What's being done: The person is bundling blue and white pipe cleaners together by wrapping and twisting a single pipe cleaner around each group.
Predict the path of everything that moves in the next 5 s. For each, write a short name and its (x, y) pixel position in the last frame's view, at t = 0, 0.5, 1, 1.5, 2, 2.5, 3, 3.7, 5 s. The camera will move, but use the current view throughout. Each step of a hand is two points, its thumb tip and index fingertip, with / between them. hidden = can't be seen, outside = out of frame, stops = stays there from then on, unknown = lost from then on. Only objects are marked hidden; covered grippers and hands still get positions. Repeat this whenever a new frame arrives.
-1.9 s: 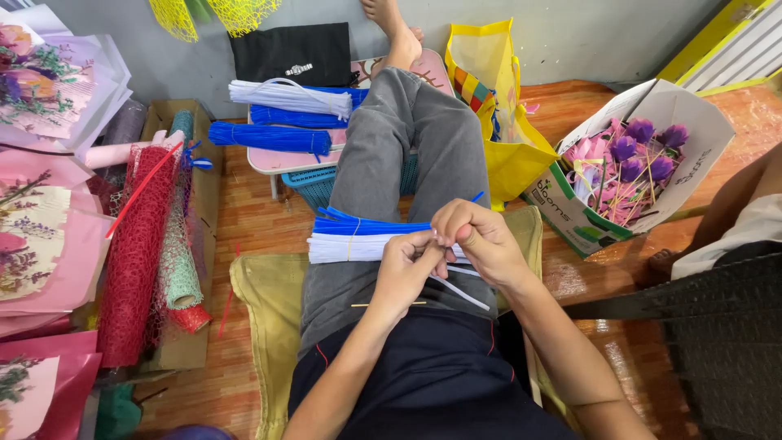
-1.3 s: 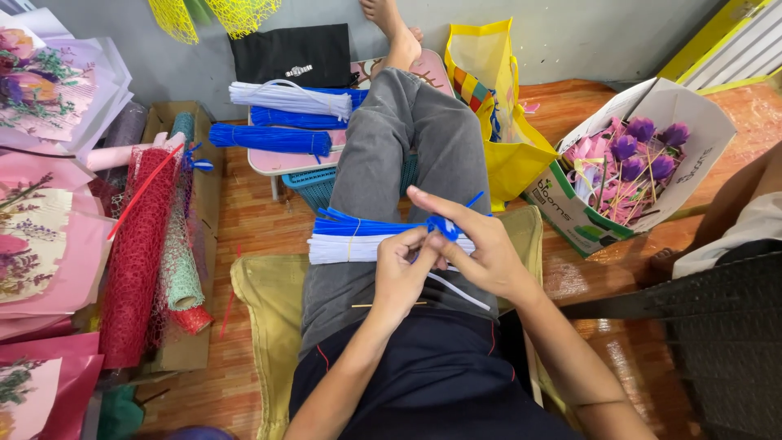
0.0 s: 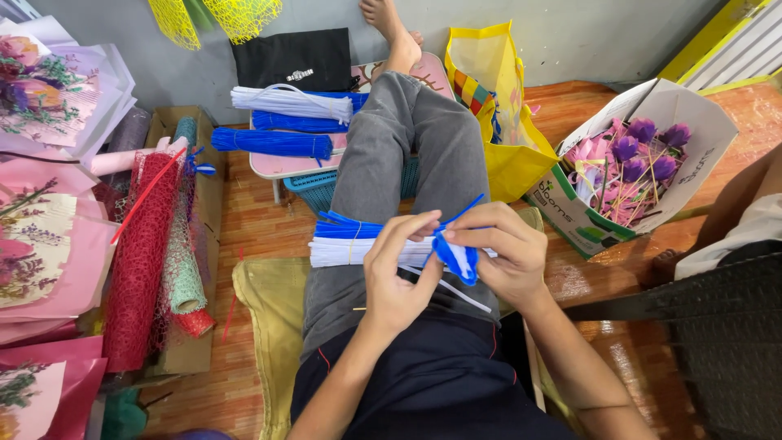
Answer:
twisted blue and white pipe cleaner piece: (455, 257) (434, 261) (434, 257) (430, 251) (465, 123) hidden hidden hidden hidden
left hand: (443, 246)/(439, 210) (429, 239)/(424, 234) (430, 239)/(424, 237) (425, 232)/(424, 229) (380, 213)/(384, 199) (415, 241)/(408, 211) (409, 270)/(403, 226) (403, 268)/(394, 234) (402, 272)/(391, 240)
right hand: (451, 238)/(446, 239) (439, 240)/(437, 226) (434, 238)/(433, 233) (434, 233)/(432, 225) (464, 128)/(460, 126) (447, 191)/(436, 183) (422, 258)/(422, 252) (428, 241)/(428, 236) (419, 246)/(421, 244)

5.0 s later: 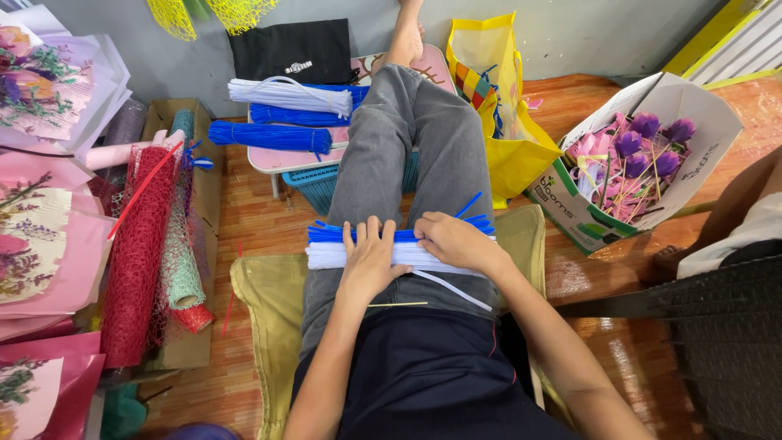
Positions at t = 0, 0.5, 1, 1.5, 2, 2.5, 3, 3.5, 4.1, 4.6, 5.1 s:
blue and white pipe cleaner strands: hidden (486, 220) (426, 217) (382, 233) (380, 246) (393, 255) (395, 261) (401, 266) (400, 261) (397, 259) (442, 258)
left hand: (403, 269)/(392, 237) (405, 270)/(392, 236) (407, 216)/(412, 187) (331, 205)/(351, 210) (331, 201)/(341, 196) (346, 205)/(352, 203) (338, 210)/(340, 210) (355, 211)/(356, 210) (357, 215)/(358, 214) (351, 214)/(352, 215) (432, 226)/(457, 221)
right hand: (421, 243)/(423, 240) (477, 224)/(470, 221) (484, 223)/(481, 221) (444, 244)/(448, 245) (461, 269)/(455, 260) (469, 278)/(460, 278) (462, 288)/(440, 275) (446, 284)/(431, 304) (440, 310)/(427, 311) (447, 324)/(428, 331) (443, 239)/(447, 235)

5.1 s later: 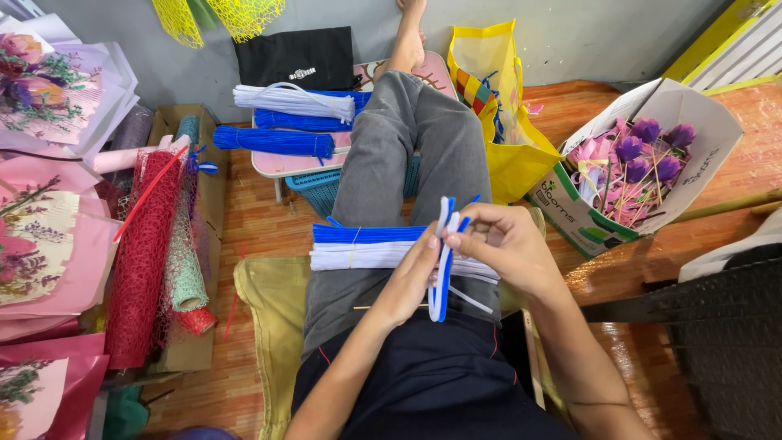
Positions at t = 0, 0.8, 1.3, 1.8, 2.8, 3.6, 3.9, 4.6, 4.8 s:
left hand: (434, 228)/(459, 224) (447, 248)/(456, 213) (443, 249)/(461, 223) (440, 244)/(463, 236) (453, 249)/(469, 261) (457, 258)/(462, 280) (454, 256)/(460, 282) stops
right hand: (445, 241)/(449, 237) (448, 231)/(447, 222) (449, 231)/(450, 212) (451, 217)/(449, 208) (454, 219)/(457, 207) (460, 231)/(463, 209) (459, 231)/(461, 213) (460, 238)/(466, 219) (463, 237)/(470, 223)

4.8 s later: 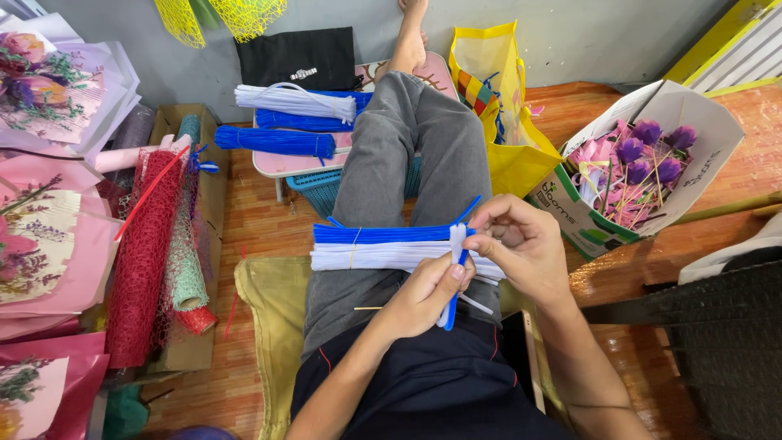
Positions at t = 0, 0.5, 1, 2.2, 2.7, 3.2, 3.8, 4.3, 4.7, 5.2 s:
blue and white pipe cleaner strands: (455, 271) (455, 271) (454, 269) (453, 266) (446, 265) (448, 269) (448, 270) (448, 244) stops
left hand: (459, 260)/(464, 288) (459, 260)/(464, 288) (451, 255)/(473, 261) (449, 253)/(475, 253) (445, 245)/(462, 267) (451, 247)/(459, 278) (449, 246)/(457, 279) (446, 251)/(462, 234) (449, 251)/(458, 240) (441, 241)/(463, 253)
right hand: (465, 238)/(471, 224) (466, 235)/(472, 225) (452, 228)/(452, 214) (451, 227)/(453, 212) (459, 228)/(457, 206) (456, 227)/(458, 222) (458, 229)/(458, 207) (446, 237)/(446, 219) (448, 235)/(446, 222) (447, 235)/(443, 214)

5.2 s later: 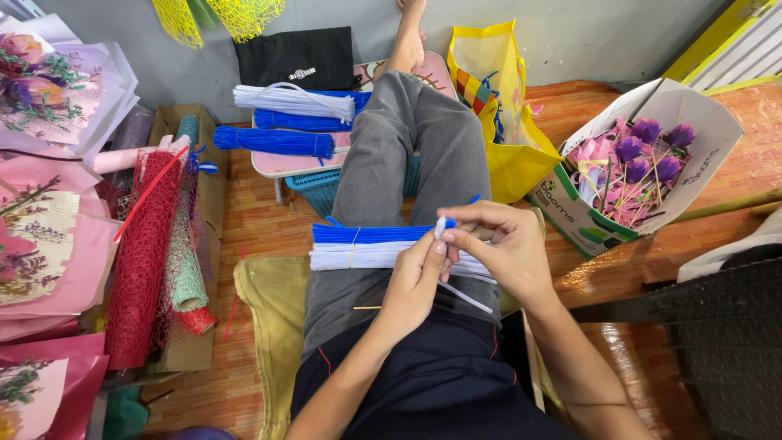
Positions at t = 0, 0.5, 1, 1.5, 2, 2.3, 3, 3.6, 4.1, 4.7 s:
blue and white pipe cleaner strands: (441, 242) (435, 264) (435, 263) (436, 272) (432, 286) (432, 295) (410, 261) (352, 239) (345, 242) (339, 245)
left hand: (439, 240)/(461, 252) (437, 235)/(455, 252) (440, 237)/(456, 257) (440, 240)/(449, 267) (447, 259)/(447, 289) (443, 261)/(443, 293) (388, 229)/(403, 256) (304, 224)/(327, 237) (293, 229)/(320, 239) (289, 237)/(317, 244)
right hand: (445, 234)/(441, 213) (442, 227)/(446, 219) (441, 224)/(445, 214) (435, 231)/(434, 228) (438, 246)/(436, 235) (441, 255)/(438, 243) (454, 223)/(441, 198) (409, 269)/(406, 265) (404, 258)/(399, 259) (399, 257)/(399, 252)

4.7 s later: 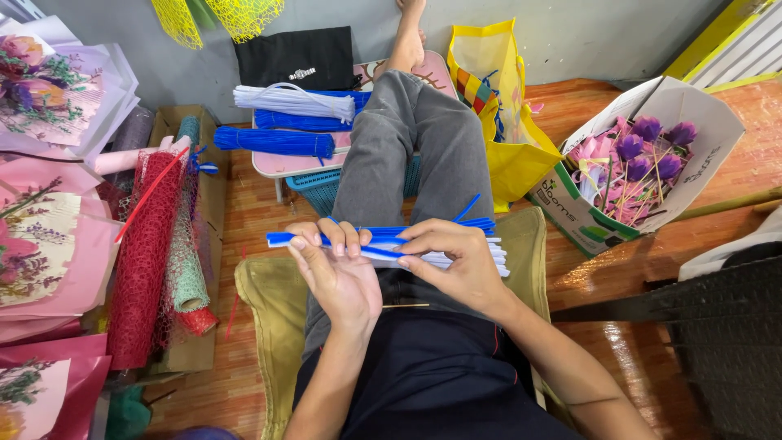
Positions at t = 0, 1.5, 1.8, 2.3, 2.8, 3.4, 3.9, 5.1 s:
blue and white pipe cleaner strands: (338, 247) (327, 254) (328, 254) (331, 254) (335, 255) (359, 250) (385, 259) (399, 227)
left hand: (288, 239)/(316, 246) (281, 245)/(302, 255) (285, 244)/(306, 254) (288, 245)/(309, 255) (295, 247)/(316, 258) (330, 211)/(348, 187) (369, 215)/(387, 195) (403, 215)/(425, 208)
right hand: (399, 258)/(398, 253) (390, 265)/(395, 263) (394, 264)/(399, 262) (394, 257)/(404, 253) (395, 249)/(416, 261) (412, 252)/(395, 254) (403, 270)/(386, 275) (406, 242)/(410, 249)

